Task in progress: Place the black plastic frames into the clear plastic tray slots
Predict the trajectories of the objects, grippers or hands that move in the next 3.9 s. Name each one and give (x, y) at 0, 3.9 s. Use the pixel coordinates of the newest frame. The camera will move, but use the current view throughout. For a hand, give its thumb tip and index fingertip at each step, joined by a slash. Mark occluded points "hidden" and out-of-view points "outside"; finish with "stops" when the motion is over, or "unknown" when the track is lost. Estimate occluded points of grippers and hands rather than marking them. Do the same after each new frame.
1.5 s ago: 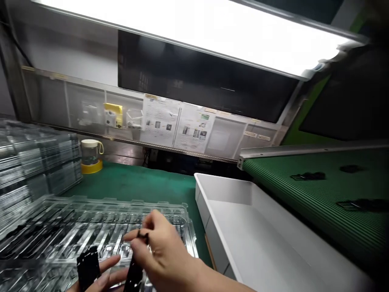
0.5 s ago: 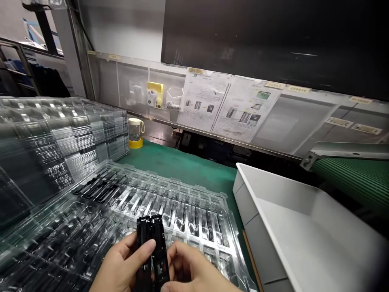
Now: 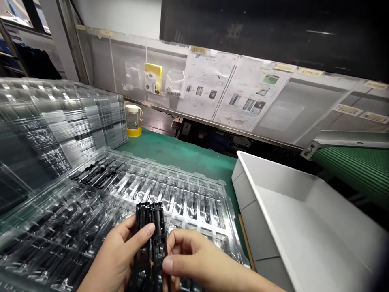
black plastic frames: (143, 246) (160, 233)
left hand: (156, 222)/(156, 218) (159, 248)/(162, 232)
right hand: (163, 270)/(170, 262) (184, 206)/(177, 209)

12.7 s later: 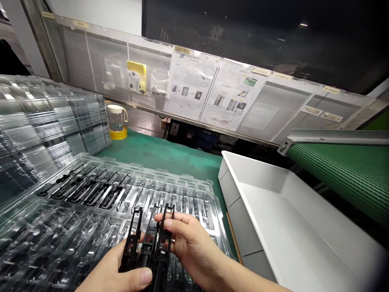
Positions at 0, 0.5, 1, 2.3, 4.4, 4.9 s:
bunch of black plastic frames: (148, 250) (148, 251) (148, 250) (150, 260) (163, 270) (167, 268)
right hand: (165, 222)/(157, 217) (169, 214)/(161, 222) (164, 223)/(164, 218) (159, 222)/(159, 223) (156, 217)/(174, 229) (160, 217)/(170, 229)

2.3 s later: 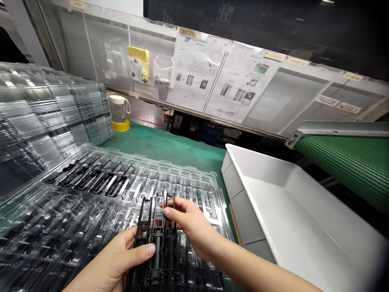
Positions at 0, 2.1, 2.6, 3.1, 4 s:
bunch of black plastic frames: (156, 245) (168, 254) (173, 253) (175, 239) (137, 179)
left hand: (158, 239)/(165, 219) (164, 215)/(188, 247) unknown
right hand: (164, 210)/(163, 211) (161, 205)/(179, 217) (165, 205)/(175, 217) (173, 193)/(177, 205) (174, 205)/(165, 190)

